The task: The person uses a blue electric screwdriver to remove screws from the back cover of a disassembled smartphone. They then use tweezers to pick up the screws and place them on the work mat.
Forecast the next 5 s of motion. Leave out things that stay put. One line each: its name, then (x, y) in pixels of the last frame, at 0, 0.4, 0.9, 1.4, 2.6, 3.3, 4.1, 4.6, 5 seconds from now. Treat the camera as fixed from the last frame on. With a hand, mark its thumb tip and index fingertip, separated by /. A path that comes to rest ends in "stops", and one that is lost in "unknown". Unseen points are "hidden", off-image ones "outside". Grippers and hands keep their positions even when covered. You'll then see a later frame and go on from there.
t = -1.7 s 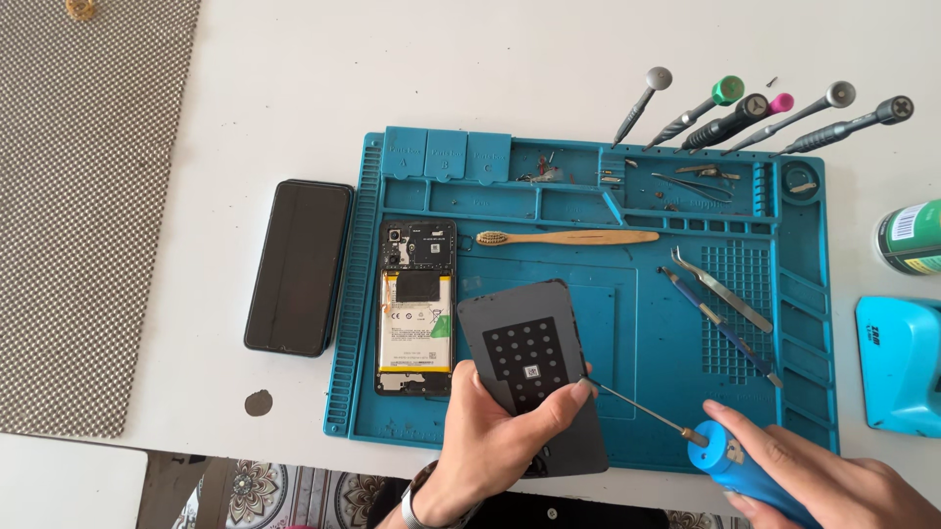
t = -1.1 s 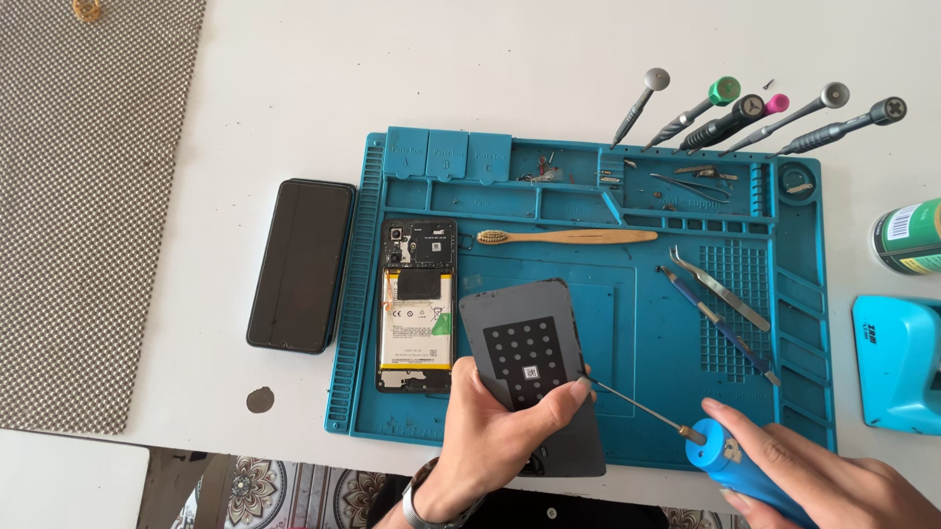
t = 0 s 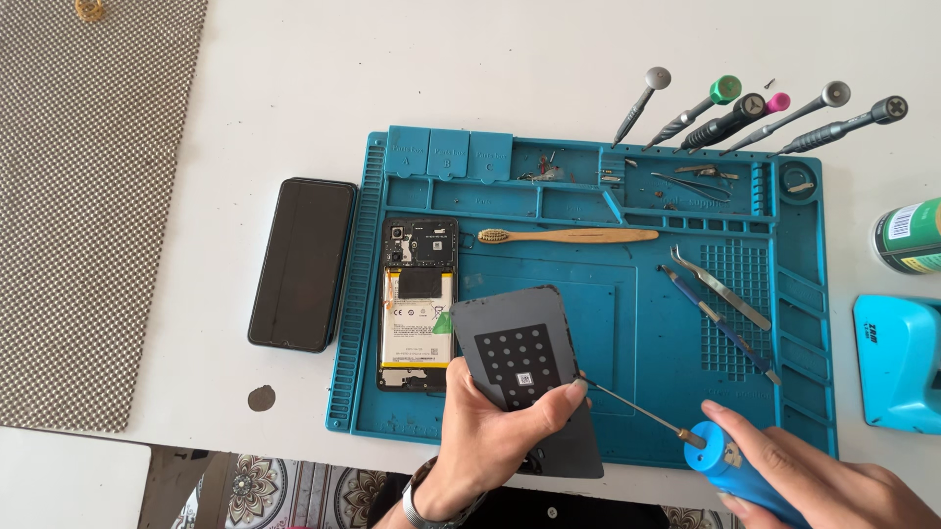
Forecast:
dark gray phone back cover: (526, 382) (524, 378) (519, 370) (521, 368) (615, 320) (513, 294) (593, 287) stops
blue electric screwdriver: (728, 464) (715, 456) (686, 441) (674, 418) (678, 397) (636, 411) (637, 434) stops
left hand: (575, 393)/(570, 391) (574, 384)/(568, 381) (571, 371)/(563, 377) (571, 373)/(566, 376) (578, 387)/(563, 328) (578, 381)/(578, 326) (532, 360)/(551, 331) (528, 344)/(552, 346) (534, 356)/(553, 340)
right hand: (736, 502)/(719, 415) (728, 493)/(712, 407) (690, 477)/(684, 388) (676, 457)/(673, 363) (626, 412)/(691, 334) (594, 419)/(616, 350) (636, 456)/(633, 376) stops

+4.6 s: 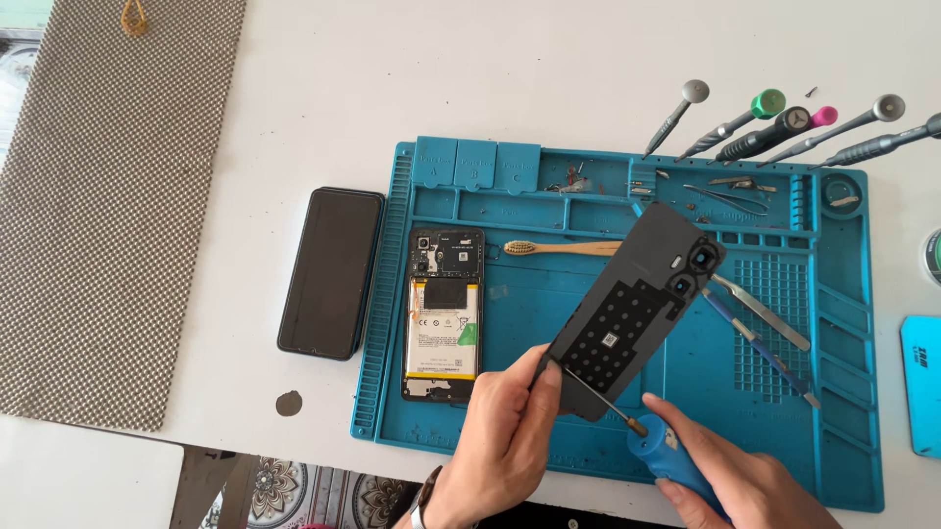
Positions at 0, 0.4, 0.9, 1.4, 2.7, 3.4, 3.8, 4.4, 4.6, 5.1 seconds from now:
dark gray phone back cover: (629, 313) (629, 307) (611, 283) (630, 305) (631, 314) (642, 323) (628, 320) (620, 310) (636, 322) (628, 331)
blue electric screwdriver: (666, 457) (663, 456) (641, 468) (653, 462) (649, 454) (652, 450) (651, 451) (654, 449) (649, 457) (647, 457)
left hand: (556, 365)/(581, 367) (562, 376)/(581, 359) (561, 369)/(594, 338) (556, 368)/(592, 364) (562, 363)/(574, 385) (571, 372)/(587, 370) (561, 368)/(577, 363) (560, 367)/(579, 349) (564, 370)/(580, 341) (550, 360)/(567, 361)
right hand: (661, 477)/(657, 398) (666, 479)/(662, 398) (642, 482)/(635, 429) (659, 486)/(650, 400) (645, 472)/(649, 394) (647, 468)/(657, 393) (647, 470)/(654, 394) (652, 471)/(655, 396) (644, 479)/(647, 401) (645, 476)/(647, 402)

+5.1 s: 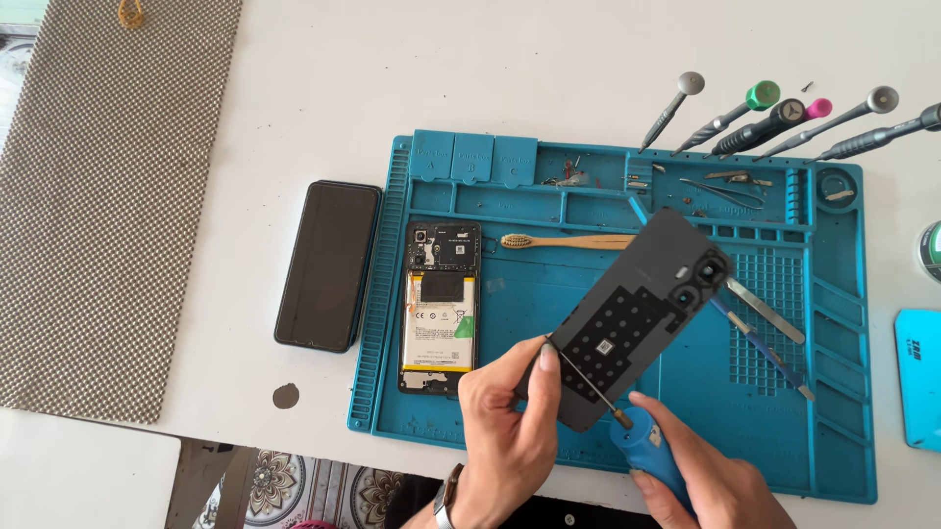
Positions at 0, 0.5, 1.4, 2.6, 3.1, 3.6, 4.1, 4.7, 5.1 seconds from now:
dark gray phone back cover: (626, 320) (606, 323) (614, 338) (617, 347) (623, 347) stops
blue electric screwdriver: (647, 448) (647, 449) (685, 465) (666, 451) stops
left hand: (549, 349)/(566, 351) (545, 347)/(556, 359) (571, 355)/(575, 339) (564, 350)/(565, 349) (567, 354)/(572, 341) stops
right hand: (645, 467)/(647, 394) (645, 467)/(645, 393) (683, 483)/(680, 408) (667, 470)/(668, 394) (663, 473)/(662, 397) (665, 473)/(667, 397) stops

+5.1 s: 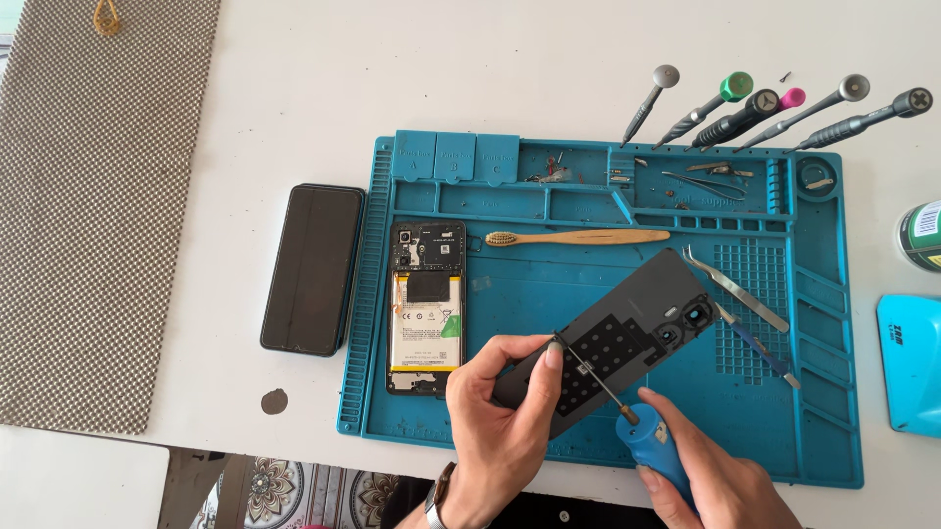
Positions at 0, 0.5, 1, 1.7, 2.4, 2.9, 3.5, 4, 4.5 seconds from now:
right hand: (651, 463)/(657, 390) (651, 463)/(658, 388) (649, 462)/(659, 388) (649, 467)/(651, 394) (652, 463)/(657, 413) stops

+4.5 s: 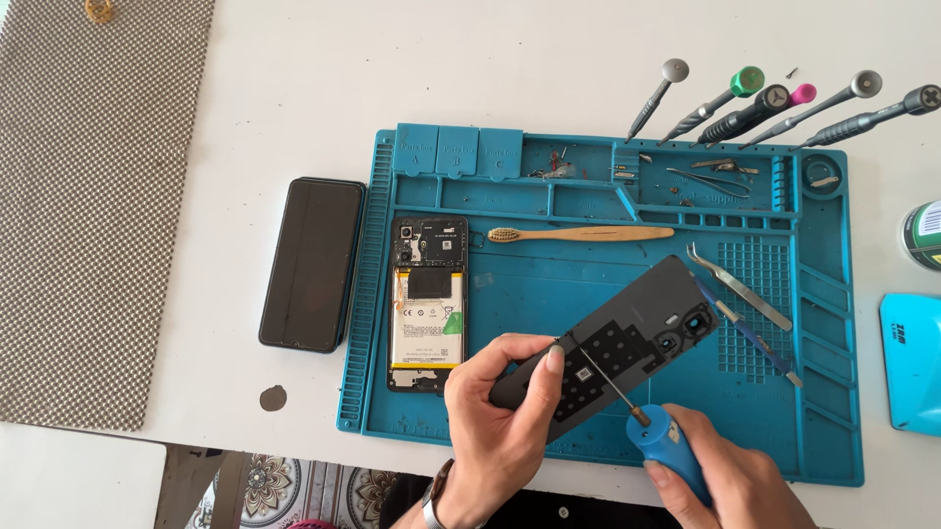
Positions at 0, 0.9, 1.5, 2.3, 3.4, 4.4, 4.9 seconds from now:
blue electric screwdriver: (662, 447) (665, 446) (672, 444) (722, 449) (605, 411) (571, 410) (527, 401)
curved metal tweezers: (743, 288) (743, 288) (743, 288) (743, 288) (763, 286) (767, 400) (631, 372)
left hand: (557, 354)/(558, 351) (554, 352)/(556, 352) (555, 354)/(556, 351) (583, 401)/(540, 327) (617, 424)/(611, 392) (607, 425)/(601, 357) (554, 408)/(555, 372)
right hand: (657, 460)/(662, 412) (661, 460)/(664, 414) (663, 458)/(665, 415) (724, 472)/(718, 421) (767, 309)/(784, 274) (740, 408)/(762, 364) (620, 362)/(610, 323)

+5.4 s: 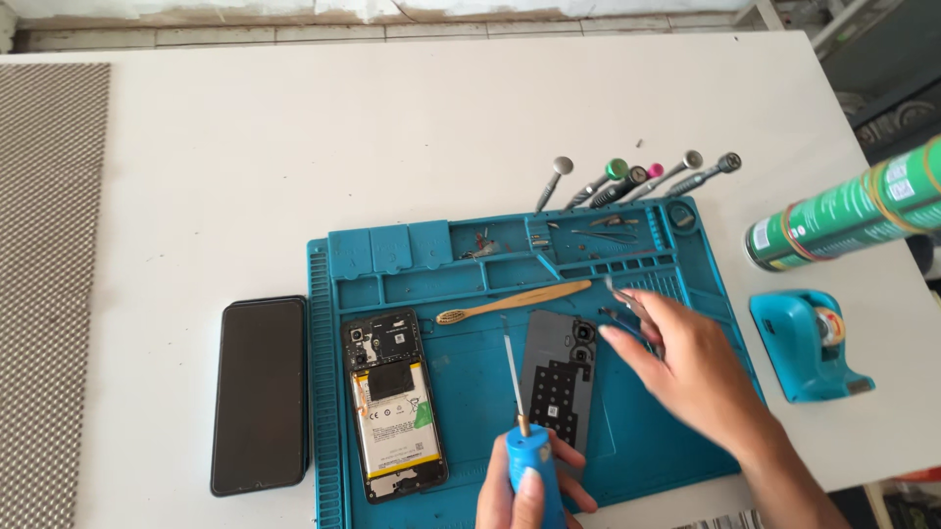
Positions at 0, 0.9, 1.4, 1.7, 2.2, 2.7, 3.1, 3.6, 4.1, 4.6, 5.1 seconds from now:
blue electric screwdriver: (532, 466) (572, 465) (573, 468) (570, 469) (573, 472) (569, 471) (565, 464) (570, 475) (569, 479) (560, 480) (533, 471)
curved metal tweezers: (637, 306) (610, 390) (619, 383) (616, 382) (620, 372) (614, 369) (606, 378) (617, 371) (651, 358) (673, 321) (673, 327)
left hand: (530, 465)/(546, 436) (594, 480)/(578, 436) (601, 486)/(574, 440) (597, 486)/(571, 438) (602, 489)/(571, 438) (595, 486)/(567, 437) (589, 479)/(568, 435) (586, 490)/(571, 449) (585, 491)/(570, 461) (580, 490)/(572, 460) (522, 482)/(523, 418)
right hand: (609, 336)/(624, 304) (610, 404)/(602, 388) (613, 391)/(615, 399) (611, 387)/(611, 399) (614, 374)/(615, 387) (608, 372)/(602, 382) (599, 384)/(598, 395) (615, 375)/(611, 389) (644, 362)/(638, 375) (660, 326)/(675, 318) (610, 427)/(606, 383)

